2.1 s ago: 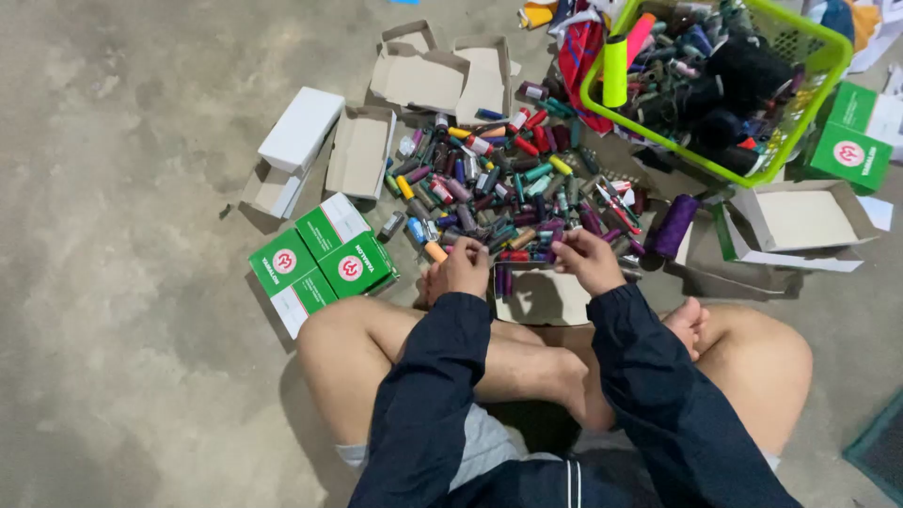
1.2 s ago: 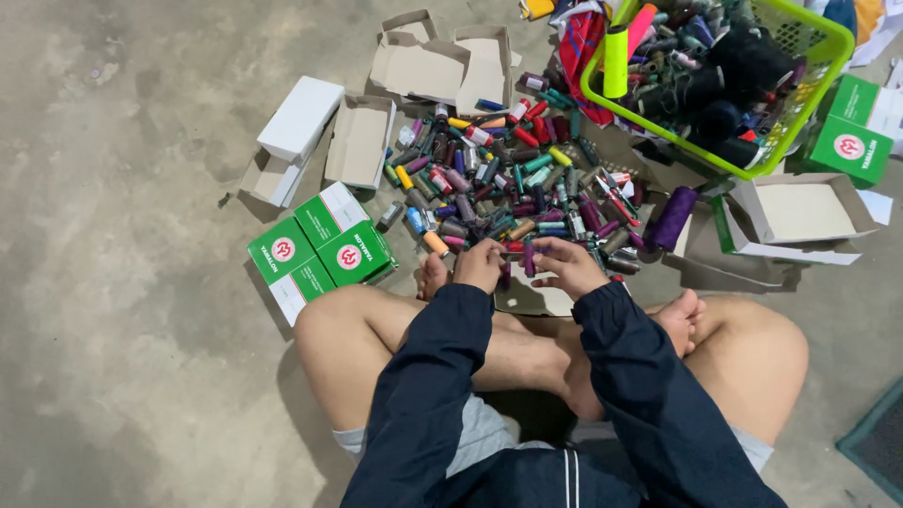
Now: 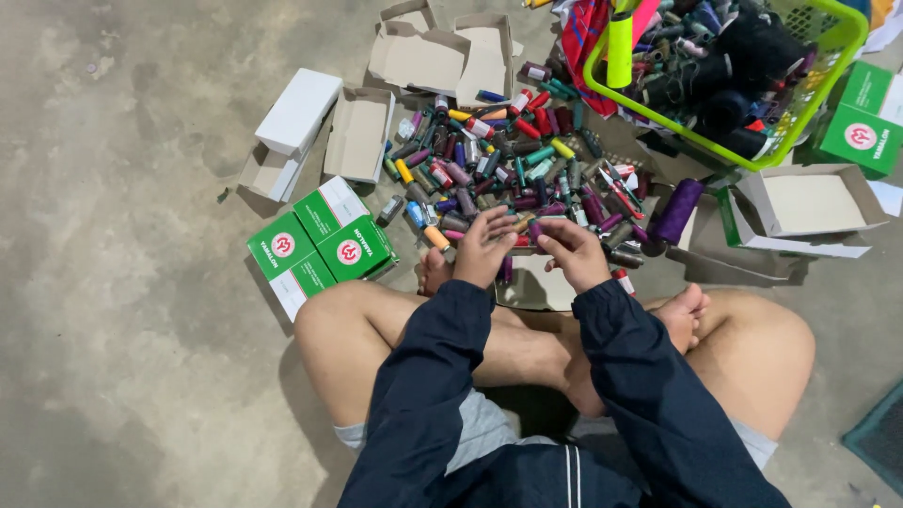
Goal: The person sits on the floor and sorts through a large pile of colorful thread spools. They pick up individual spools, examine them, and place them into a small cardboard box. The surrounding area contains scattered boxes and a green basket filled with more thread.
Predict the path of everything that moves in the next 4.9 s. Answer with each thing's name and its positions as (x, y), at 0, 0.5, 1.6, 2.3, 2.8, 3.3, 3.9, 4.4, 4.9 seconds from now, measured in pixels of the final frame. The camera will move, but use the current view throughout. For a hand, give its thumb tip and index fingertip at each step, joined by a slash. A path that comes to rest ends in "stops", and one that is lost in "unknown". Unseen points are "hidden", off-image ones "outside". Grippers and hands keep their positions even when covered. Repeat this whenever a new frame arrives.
purple thread spool: (535, 231) (508, 224) (477, 213) (512, 225) (561, 208) (575, 213) (532, 211) (530, 211) (549, 233)
left hand: (512, 236)/(507, 208) (505, 226)/(499, 214) (476, 215)/(467, 207) (511, 229)/(504, 214) (512, 250)/(520, 241) (503, 216)/(481, 165) (520, 221)/(518, 207) (515, 216)/(519, 215) (538, 240)/(541, 226)
right hand: (538, 238)/(539, 222) (532, 237)/(526, 229) (514, 252)/(512, 252) (525, 235)/(525, 219) (573, 219)/(575, 209) (588, 221)/(588, 212) (584, 218)/(618, 182) (614, 209)/(629, 192) (561, 234)/(559, 219)

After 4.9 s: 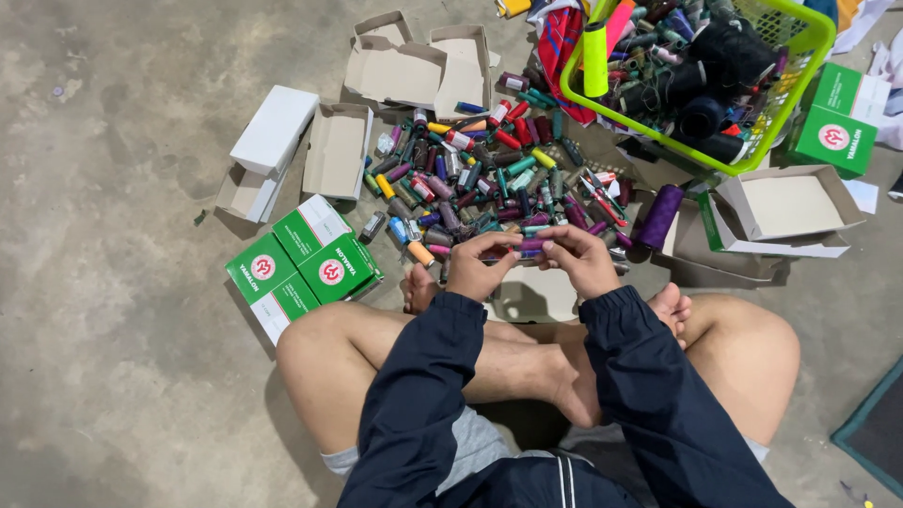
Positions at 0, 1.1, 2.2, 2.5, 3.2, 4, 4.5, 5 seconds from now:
purple thread spool: (531, 244) (495, 277) stops
purple thread spool: (595, 228) (595, 228) (595, 228) (595, 228) (591, 230) (574, 229) (518, 282) (509, 277)
left hand: (519, 252)/(522, 238) (469, 220)/(469, 215) (483, 219)/(484, 219) (479, 219)/(481, 221) (478, 222)/(482, 223) (478, 231)/(481, 232) (475, 271)/(471, 272) (479, 271)/(471, 265)
right hand: (543, 244)/(540, 229) (519, 286)/(514, 278) (546, 259)/(549, 252) (620, 214)/(622, 205) (590, 245)/(592, 224) (582, 222)/(580, 208) (516, 271)/(524, 270) (520, 293)/(520, 274)

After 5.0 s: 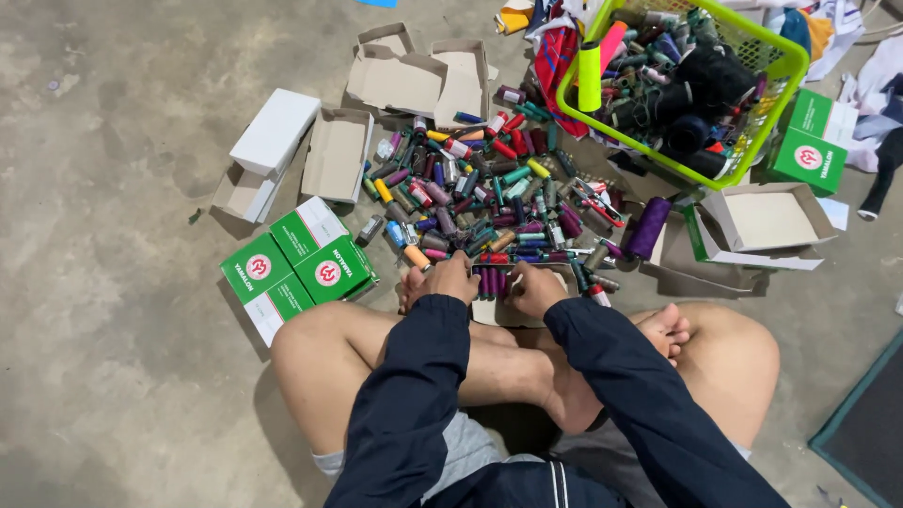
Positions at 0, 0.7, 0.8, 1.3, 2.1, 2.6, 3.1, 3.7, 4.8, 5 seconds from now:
purple thread spool with green core: (612, 247) (612, 247) (612, 247) (613, 244) (551, 248) (507, 269) (464, 239) (420, 226) (585, 266) (608, 270)
left hand: (473, 276)/(466, 270) (476, 274)/(468, 266) (474, 271)/(467, 264) (476, 254)/(474, 255) (509, 255)/(507, 250) (509, 260)/(509, 252) (460, 227)/(461, 227) (410, 214)/(411, 217) (561, 319)/(569, 322) (559, 313)/(568, 317)
right hand: (512, 299)/(512, 280) (515, 279)/(512, 274) (523, 270)/(525, 263) (617, 254)/(615, 248) (550, 256)/(548, 246) (521, 274)/(519, 265) (530, 263)/(527, 259) (587, 254)/(584, 242) (607, 273)/(603, 264) (635, 270)/(622, 267)

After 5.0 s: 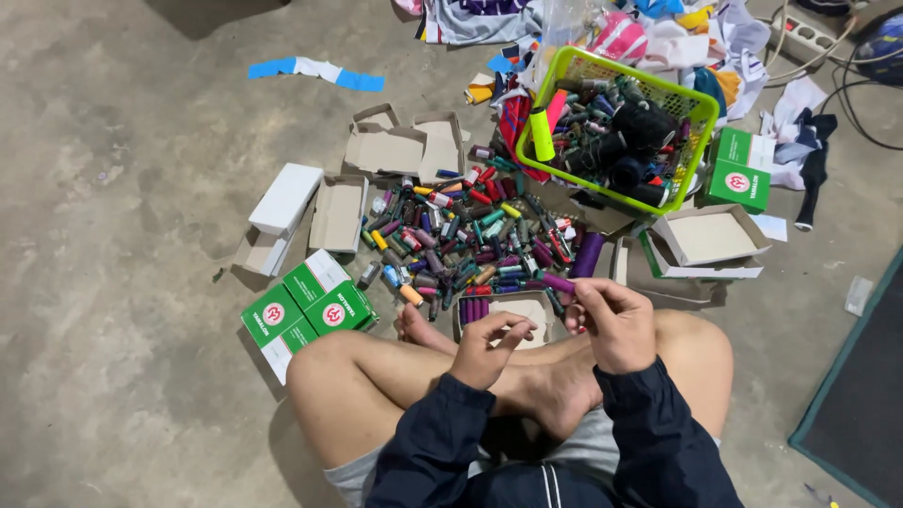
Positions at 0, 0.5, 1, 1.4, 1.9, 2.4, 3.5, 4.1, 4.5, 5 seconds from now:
purple thread spool with green core: (559, 284) (611, 260) (618, 264) (557, 275) (530, 276) (514, 284) (477, 281) (464, 279) stops
red-handled thread snips: (557, 243) (557, 243) (557, 243) (557, 243) (557, 243) (557, 243) (565, 241) (565, 247) (545, 260) (520, 283)
left hand: (528, 325)/(536, 327) (566, 256)/(565, 250) (555, 182)/(528, 117) (545, 275)/(548, 258) (513, 281)/(513, 268) (500, 294)/(499, 280) (476, 284)/(484, 284) (477, 281)/(476, 273) (468, 275)/(472, 267) (467, 277)/(470, 269)
right hand: (580, 282)/(571, 281) (629, 266)/(626, 261) (637, 273)/(636, 267) (578, 282)/(578, 270) (539, 295)/(542, 279) (538, 311)/(533, 278) (565, 246)/(576, 228) (567, 258)/(573, 252) (540, 278)/(541, 260) (519, 301)/(502, 267)

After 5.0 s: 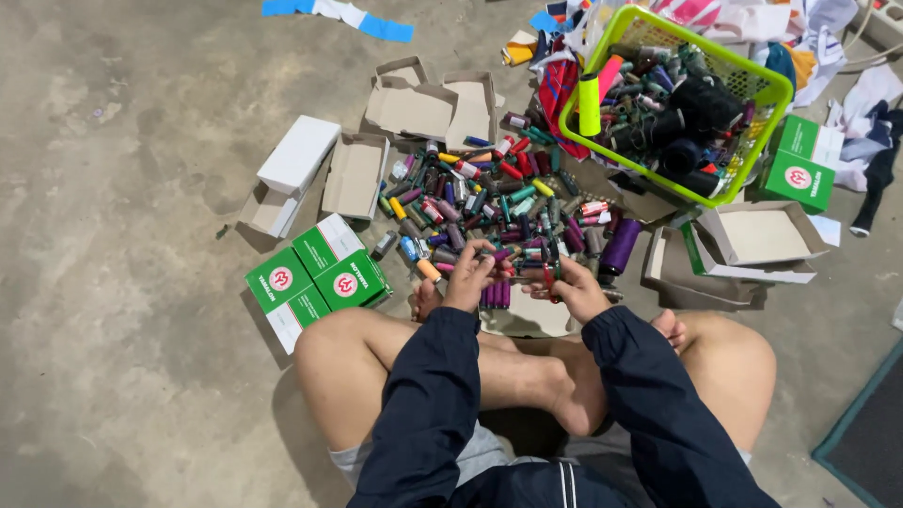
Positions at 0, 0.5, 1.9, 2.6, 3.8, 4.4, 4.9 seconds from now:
purple thread spool with green core: (491, 254) (490, 257) (503, 268) (505, 272) (503, 268) (496, 271) (516, 295)
red-handled thread snips: (550, 270) (541, 274) (527, 279) (529, 278) (601, 251) (599, 243) (599, 243)
left hand: (491, 258)/(494, 249) (490, 256)/(498, 253) (508, 273)/(510, 262) (510, 276)/(513, 266) (507, 275)/(509, 263) (505, 276)/(502, 256) (491, 259)/(479, 232)
right hand: (546, 289)/(531, 250) (557, 297)/(540, 269) (533, 272)/(535, 304) (534, 269)/(534, 302) (579, 252)/(615, 244) (552, 265)/(551, 260) (533, 292)/(531, 275)

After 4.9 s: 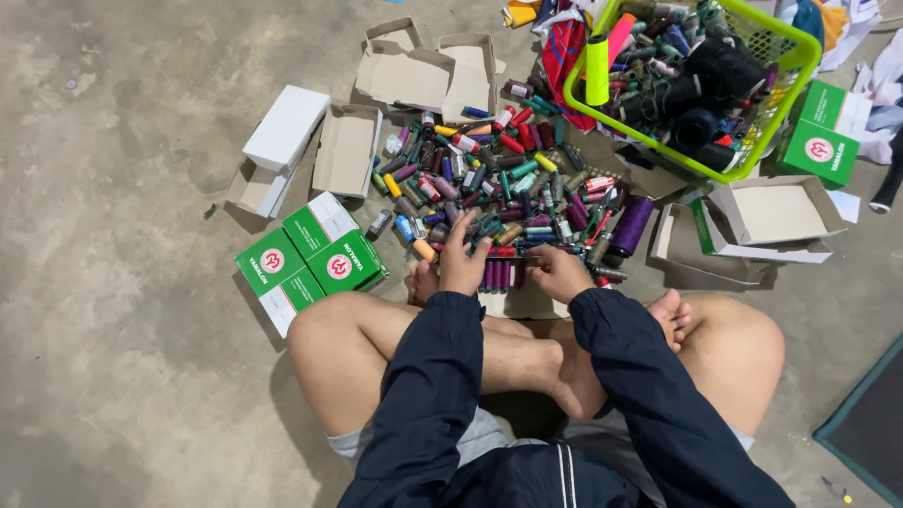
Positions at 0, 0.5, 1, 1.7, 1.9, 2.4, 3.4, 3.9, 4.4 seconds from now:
left hand: (486, 239)/(473, 211) (483, 243)/(479, 237) (489, 246)/(487, 245) (494, 252)/(490, 243) (487, 249)/(484, 244) (482, 250)/(482, 245) (501, 235)/(501, 226) (492, 219)/(498, 209) (495, 215)/(504, 190)
right hand: (531, 272)/(529, 254) (522, 277)/(520, 264) (523, 279)/(521, 263) (533, 271)/(530, 262) (537, 266)/(531, 259) (545, 260)/(542, 254) (563, 251)/(560, 243) (548, 217)/(540, 209) (520, 221)/(519, 200)

